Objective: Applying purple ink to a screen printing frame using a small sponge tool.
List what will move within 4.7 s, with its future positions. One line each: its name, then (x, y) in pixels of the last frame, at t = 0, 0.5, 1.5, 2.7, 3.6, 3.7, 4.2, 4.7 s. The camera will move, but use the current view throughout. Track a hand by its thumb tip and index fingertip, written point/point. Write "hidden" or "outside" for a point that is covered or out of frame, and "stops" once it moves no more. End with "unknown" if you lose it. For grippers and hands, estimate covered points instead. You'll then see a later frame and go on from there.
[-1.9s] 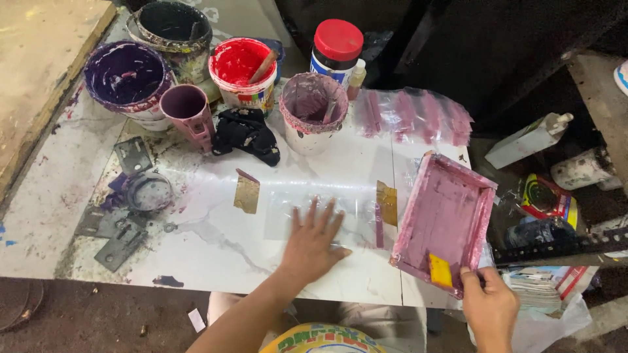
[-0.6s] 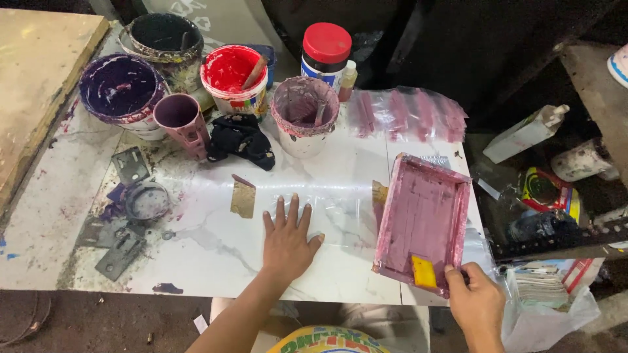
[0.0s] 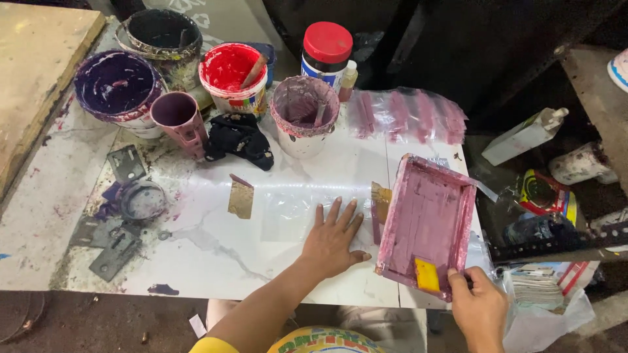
pink ink-stained screen printing frame: (427, 227) (423, 224) (367, 233) (343, 223) (344, 222) (345, 223) (345, 220) (340, 222)
small yellow sponge squeegee: (427, 275) (424, 272) (374, 277) (350, 264) (350, 262) (351, 262) (350, 259) (346, 262)
left hand: (370, 254)/(362, 214) (370, 254)/(363, 213) (291, 231)/(283, 213) (306, 245)/(303, 229) (309, 243)/(307, 228) (310, 241)/(308, 227) (309, 240)/(308, 225) (303, 243)/(302, 231)
right hand: (455, 271)/(459, 284) (452, 270)/(455, 283) (398, 269)/(407, 284) (376, 270)/(378, 255) (385, 264)/(379, 258) (385, 263)/(379, 257) (384, 261)/(379, 251) (379, 264)/(376, 254)

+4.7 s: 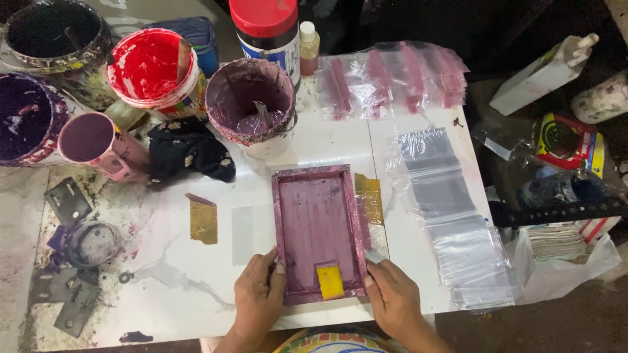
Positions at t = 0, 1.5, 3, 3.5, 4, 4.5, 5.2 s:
pink ink-stained screen printing frame: (319, 234) (320, 232) (320, 232) (321, 231) (319, 231) (318, 235) (324, 247)
left hand: (279, 267)/(277, 250) (280, 264)/(278, 246) (280, 264)/(277, 244) (281, 263)/(277, 244) (282, 262)/(278, 244) (285, 264)/(276, 240) (248, 276)/(239, 257)
right hand: (368, 279)/(365, 265) (369, 276)/(365, 262) (369, 275)/(366, 261) (369, 275)/(365, 262) (367, 275)/(365, 263) (368, 276)/(363, 253) (416, 269)/(421, 246)

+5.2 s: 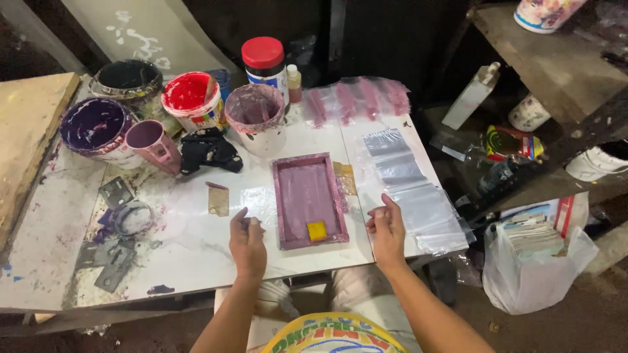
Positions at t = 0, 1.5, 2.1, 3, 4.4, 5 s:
small yellow sponge squeegee: (316, 230) (316, 230) (318, 230) (313, 218) (304, 160) (304, 168)
left hand: (253, 221)/(246, 209) (302, 233)/(280, 207) (296, 229)/(280, 208) (308, 238)/(281, 209) stops
right hand: (380, 212)/(383, 197) (331, 234)/(330, 219) (317, 242)/(326, 236) (313, 217)/(315, 219) (305, 161)/(302, 165) (303, 169)/(304, 170)

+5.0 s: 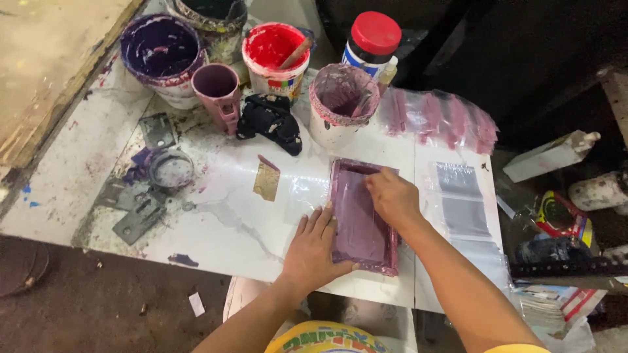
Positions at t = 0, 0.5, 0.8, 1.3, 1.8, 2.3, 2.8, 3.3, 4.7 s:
small yellow sponge squeegee: (370, 180) (375, 184) (379, 183) (366, 179) (351, 177) (368, 233) (373, 196) (365, 179) (351, 247)
right hand: (371, 184)/(369, 183) (377, 183)/(374, 184) (380, 186)/(380, 188) (370, 181)/(363, 179) (354, 182)/(352, 185) (371, 235)/(368, 236) (371, 200)/(374, 200) (361, 180)/(367, 184) (355, 252)/(360, 256)

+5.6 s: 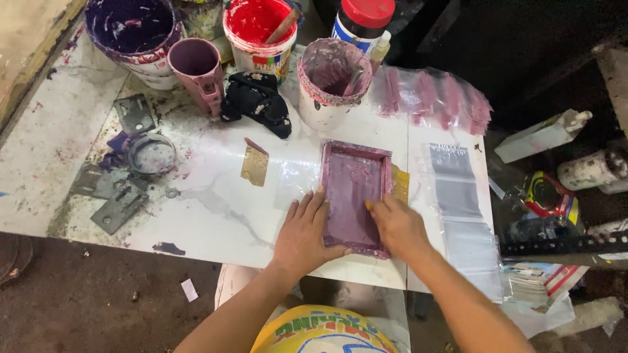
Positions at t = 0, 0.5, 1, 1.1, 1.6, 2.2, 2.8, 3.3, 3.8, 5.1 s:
small yellow sponge squeegee: (372, 206) (376, 197) (357, 223) (356, 227) (352, 159) (339, 165) (361, 160) (352, 195) (361, 190) (357, 172)
right hand: (371, 210)/(376, 213) (376, 201)/(381, 199) (358, 224)/(361, 226) (355, 227)/(356, 227) (356, 163)/(356, 162) (339, 173)/(339, 177) (362, 165)/(362, 161) (354, 199)/(353, 199) (362, 193)/(365, 192) (355, 178)/(355, 176)

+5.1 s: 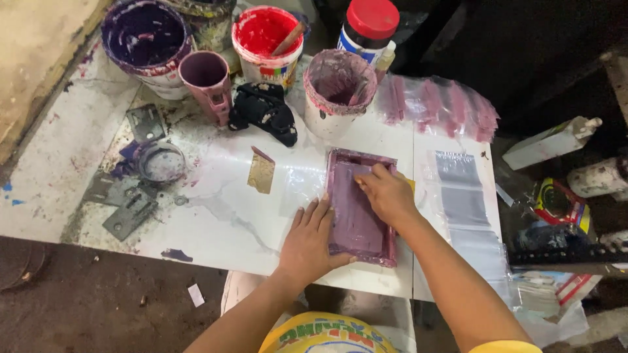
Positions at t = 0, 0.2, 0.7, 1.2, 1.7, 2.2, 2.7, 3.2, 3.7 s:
small yellow sponge squeegee: (362, 180) (359, 223) (378, 177) (362, 237) (365, 170) (362, 237) (353, 181) (365, 224) (362, 190)
right hand: (360, 186)/(360, 184) (360, 225)/(360, 225) (380, 184)/(380, 181) (360, 240)/(362, 237) (365, 176)/(366, 173) (365, 239)/(363, 235) (356, 185)/(356, 186) (366, 224)/(364, 222) (360, 199)/(362, 197)

